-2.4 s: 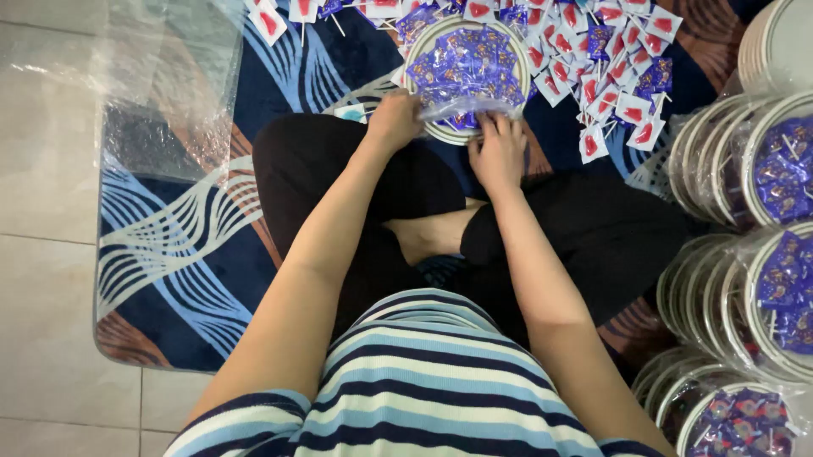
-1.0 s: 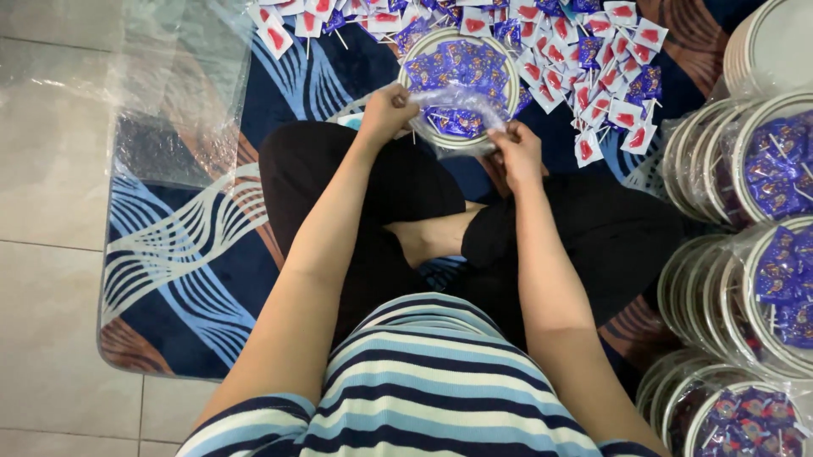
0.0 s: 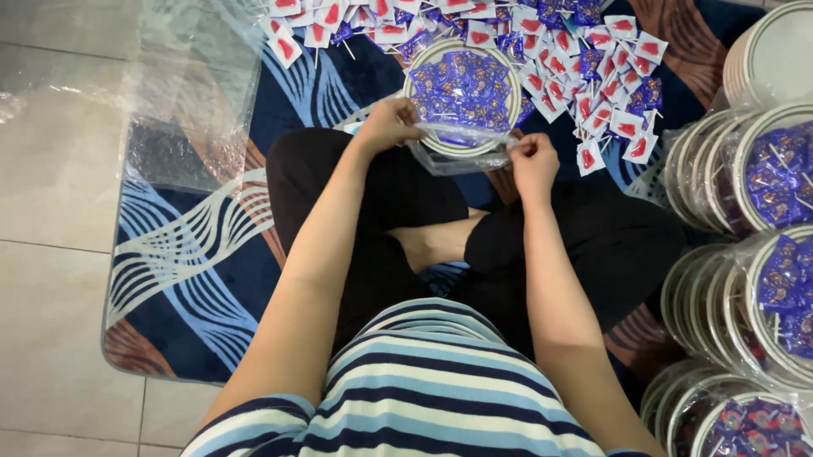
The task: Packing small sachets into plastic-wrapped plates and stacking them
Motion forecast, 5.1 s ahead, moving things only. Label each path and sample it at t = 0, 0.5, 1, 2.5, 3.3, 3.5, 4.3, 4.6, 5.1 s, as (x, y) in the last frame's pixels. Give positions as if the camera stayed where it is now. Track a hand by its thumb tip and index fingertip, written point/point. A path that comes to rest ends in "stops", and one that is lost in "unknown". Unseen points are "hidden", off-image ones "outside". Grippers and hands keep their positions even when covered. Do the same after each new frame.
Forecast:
plate filled with purple lollipop sachets: (461, 96) (466, 97) (427, 58) (397, 40) (397, 33) (398, 34) (410, 34) (409, 34) (406, 43)
clear plastic bag: (461, 118) (464, 118) (450, 85) (431, 74) (432, 72) (431, 67) (439, 73) stops
left hand: (420, 136)/(415, 123) (424, 104)/(417, 106) (377, 77)/(375, 79) (352, 79)/(354, 82) (350, 77)/(352, 81) (353, 77)/(355, 81) (360, 76)/(361, 80) (357, 73)/(360, 78) (357, 82)/(358, 85)
right hand: (516, 147)/(522, 144) (516, 147)/(520, 133) (536, 139)/(546, 133) (492, 130)/(480, 137) (498, 146)/(499, 124) (472, 135)/(489, 134) (477, 146)/(492, 158) (497, 150)/(507, 160) (438, 182)/(443, 184)

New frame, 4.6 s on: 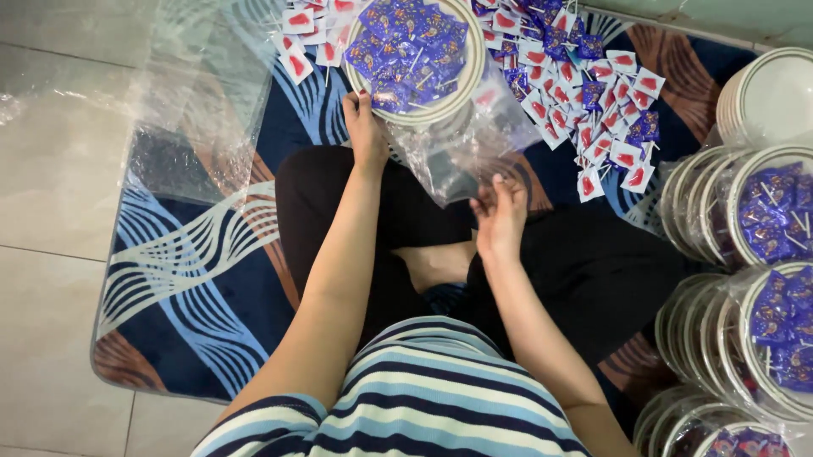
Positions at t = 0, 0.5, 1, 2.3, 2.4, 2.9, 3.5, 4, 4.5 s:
plate filled with purple lollipop sachets: (413, 57) (409, 65) (430, 70) (495, 102) (497, 100) (533, 89) (524, 103) (572, 102) (770, 150)
clear plastic bag: (440, 96) (438, 100) (447, 109) (490, 113) (492, 110) (526, 93) (521, 99) (573, 102) (785, 143)
left hand: (361, 92)/(363, 96) (360, 100)/(361, 103) (372, 94)/(374, 95) (421, 81)/(424, 83) (424, 79)/(428, 80) (452, 139)/(439, 136) (429, 93)/(446, 76) (497, 79)/(504, 46) (685, 121)/(708, 99)
right hand: (496, 175)/(505, 184) (438, 206)/(444, 208) (533, 128)/(553, 117) (603, 78)/(548, 74) (582, 98)/(556, 94) (607, 112)/(584, 100) (592, 113)/(577, 110) (632, 110)/(625, 110) outside

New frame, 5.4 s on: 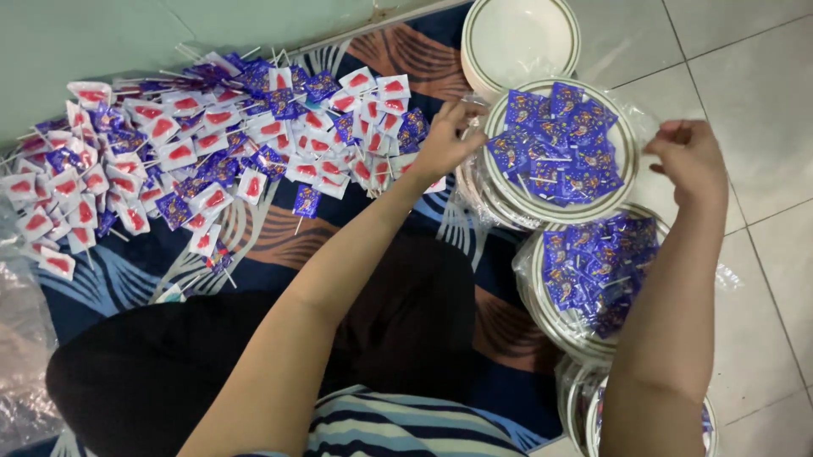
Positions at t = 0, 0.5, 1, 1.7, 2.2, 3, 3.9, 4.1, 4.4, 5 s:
empty white plate with green rim: (521, 41) (521, 41) (522, 31) (497, 1) (340, 81) (261, 234) (242, 245) stops
clear plastic bag: hidden hidden hidden hidden hidden (6, 339) (6, 339) (6, 339) (19, 332) (50, 230)
left hand: (485, 134)/(487, 113) (474, 73)/(467, 63) (469, 34)/(462, 36) (419, 13)/(416, 6) (285, 108)/(284, 105) (219, 240)/(225, 233) (97, 287)/(86, 282) (66, 352)/(32, 345) (83, 345)/(74, 337) (49, 283)/(46, 284)
right hand: (651, 146)/(664, 128) (598, 41)/(599, 31) (570, 36)/(586, 31) (564, 18)/(568, 3) (406, 69)/(409, 44) (329, 204)/(337, 192) (250, 202)/(245, 191) (173, 240)/(164, 232) (117, 285)/(112, 277) (115, 258)/(96, 225)

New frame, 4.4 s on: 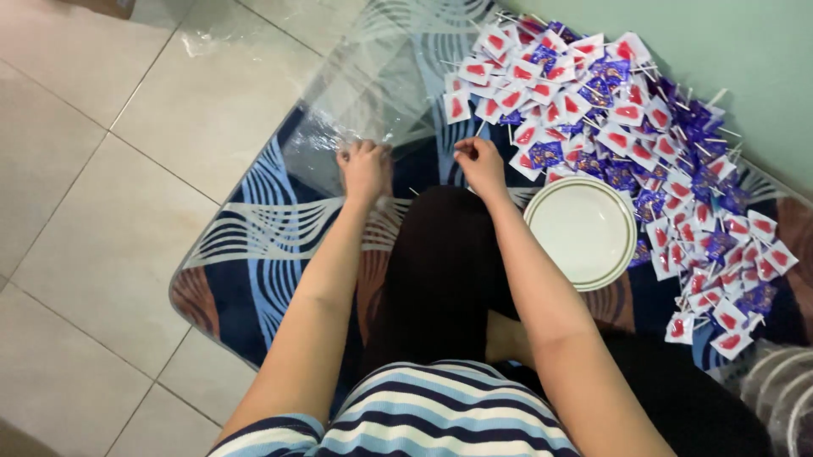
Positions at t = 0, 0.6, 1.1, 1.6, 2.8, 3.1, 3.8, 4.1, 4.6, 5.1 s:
empty white plate with green rim: (579, 234) (579, 234) (579, 234) (575, 232) (600, 291) (627, 272) (640, 237) (696, 237) (720, 225) (730, 231)
clear plastic bag: (362, 108) (486, 88) (570, 145) (570, 152) (598, 178) (592, 167) (629, 199) (646, 246) (665, 234) (684, 242)
left hand: (387, 161)/(389, 150) (456, 120)/(439, 112) (522, 166)/(518, 156) (535, 184)/(535, 184) (576, 240)/(575, 226) (577, 241)/(576, 211) (577, 278)/(584, 255) (575, 304)/(590, 276) (575, 281)/(596, 248) (594, 259)/(599, 249)
right hand: (453, 154)/(457, 146) (511, 153)/(529, 123) (666, 187)/(641, 188) (595, 260)/(629, 250) (647, 286)/(652, 255) (657, 292)/(678, 264) (637, 278)/(655, 269) (654, 273)/(677, 280) (674, 253)/(694, 257) (639, 311)/(666, 315)

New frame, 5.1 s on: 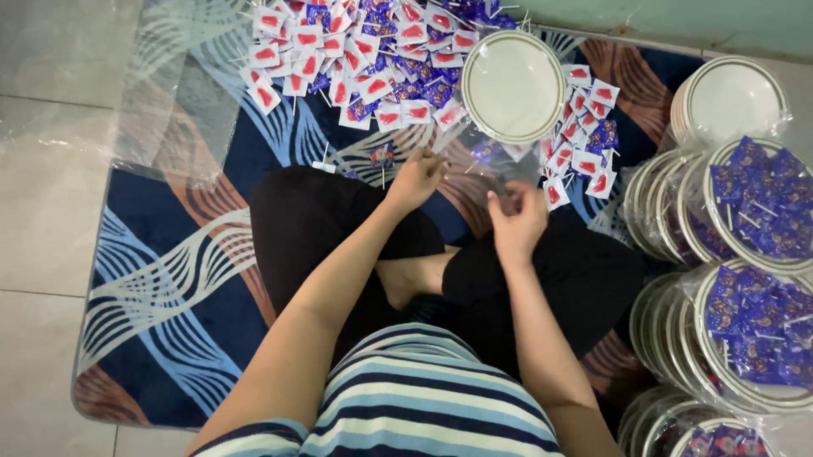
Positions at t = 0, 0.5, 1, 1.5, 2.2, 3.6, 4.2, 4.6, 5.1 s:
empty white plate with green rim: (513, 86) (512, 92) (509, 92) (503, 106) (514, 107) (486, 114) (474, 126) (466, 124) (465, 132)
clear plastic bag: (499, 117) (501, 116) (502, 108) (497, 115) (507, 119) (485, 124) (473, 137) (468, 131) (465, 137)
left hand: (445, 170)/(447, 160) (435, 180)/(445, 173) (443, 110)/(447, 113) (437, 111)/(443, 119) (441, 162)/(457, 155) (424, 162)/(423, 135) (423, 125)/(427, 124) (412, 113)/(423, 117) (414, 155)/(411, 143)
right hand: (488, 194)/(508, 186) (535, 167)/(540, 164) (522, 150)/(527, 165) (514, 154)/(530, 144) (543, 140)/(541, 155) (537, 154)/(542, 154) (520, 137)/(528, 164) (520, 144)/(534, 141) (518, 150)/(502, 153)

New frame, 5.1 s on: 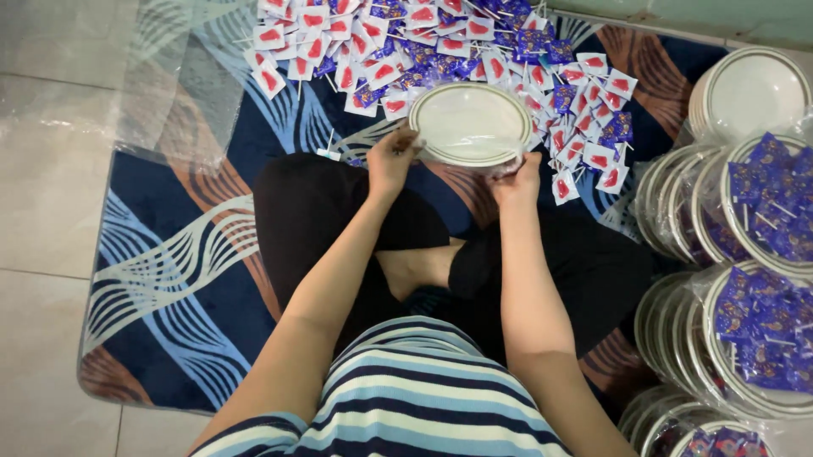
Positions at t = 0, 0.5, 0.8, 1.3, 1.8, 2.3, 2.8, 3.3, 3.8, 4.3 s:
empty white plate with green rim: (470, 124) (445, 128) (447, 125) (447, 163) (433, 129) stops
clear plastic bag: (470, 129) (445, 131) (448, 127) (447, 166) (433, 131) stops
purple lollipop sachet: hidden hidden hidden hidden hidden (351, 76) (349, 96) (351, 112) (392, 133) (396, 126)
purple lollipop sachet: hidden hidden hidden hidden hidden hidden (533, 155) (491, 159) (448, 164) (431, 153)
left hand: (417, 147)/(414, 134) (403, 125)/(403, 131) (401, 131)/(372, 122) (397, 146)/(392, 150) (382, 111)/(379, 120) (367, 114)/(369, 75) (349, 109)/(345, 109) (351, 124)/(346, 107) (388, 143)/(387, 132) (386, 129)/(390, 120)
right hand: (525, 144)/(508, 146) (474, 159)/(507, 141) (497, 137)/(509, 133) (495, 170)/(500, 148) (480, 128)/(485, 106) (499, 144)/(508, 117) (530, 151)/(531, 146) (520, 167)/(524, 155) (453, 166)/(457, 158) (424, 179)/(429, 154)

